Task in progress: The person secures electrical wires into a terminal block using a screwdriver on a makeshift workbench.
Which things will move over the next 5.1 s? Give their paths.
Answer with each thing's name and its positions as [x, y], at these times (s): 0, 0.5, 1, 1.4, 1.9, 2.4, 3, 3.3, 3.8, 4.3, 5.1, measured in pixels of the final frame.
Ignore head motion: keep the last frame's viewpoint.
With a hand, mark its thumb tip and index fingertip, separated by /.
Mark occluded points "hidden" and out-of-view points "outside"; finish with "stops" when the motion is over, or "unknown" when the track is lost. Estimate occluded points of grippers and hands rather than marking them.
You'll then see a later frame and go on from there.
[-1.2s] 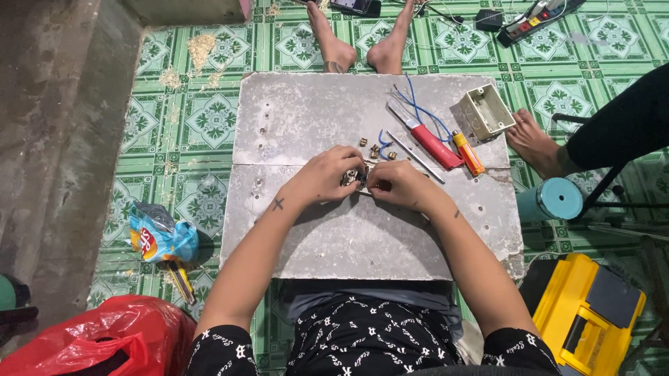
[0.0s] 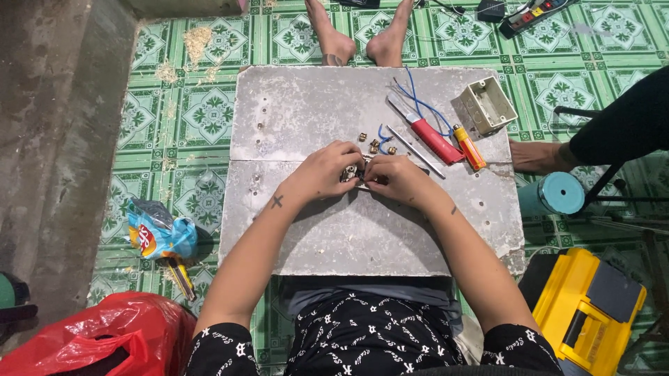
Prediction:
silver metal screwdriver: [415, 151] [415, 151] [415, 151] [415, 151] [415, 151] [415, 151] [410, 149] [410, 148] [410, 152] [413, 131] [421, 124]
left hand: [353, 183]/[357, 166] [353, 184]/[357, 165] [357, 180]/[362, 162] [361, 172]/[358, 166] [360, 172]/[357, 167] [362, 167]/[359, 165] stops
right hand: [371, 187]/[371, 182] [371, 186]/[371, 182] [375, 174]/[375, 172] [372, 171]/[373, 169] [371, 172]/[369, 168] [386, 159]/[381, 152] [416, 159]/[419, 152] [416, 159]/[418, 152] [411, 158]/[416, 157] [413, 133]/[413, 128] [426, 125]/[434, 114]

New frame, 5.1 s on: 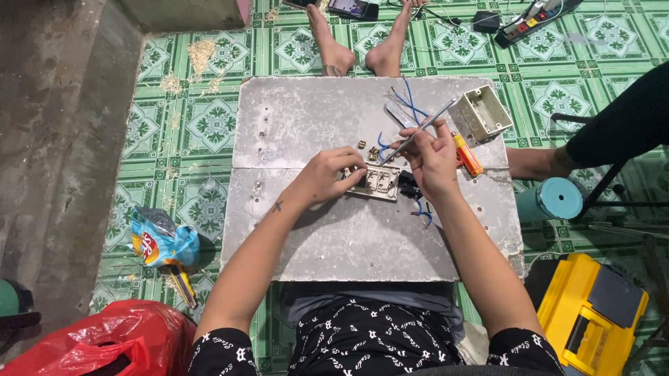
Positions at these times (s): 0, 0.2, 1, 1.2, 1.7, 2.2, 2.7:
silver metal screwdriver: [417, 132] [413, 133] [413, 139] [414, 139] [413, 144] stops
right hand: [422, 132]/[429, 121] [412, 136]/[419, 122] [411, 138]/[421, 129] [409, 138]/[420, 131] [406, 145]/[419, 138] [398, 149]/[410, 144] [396, 150]/[405, 144]

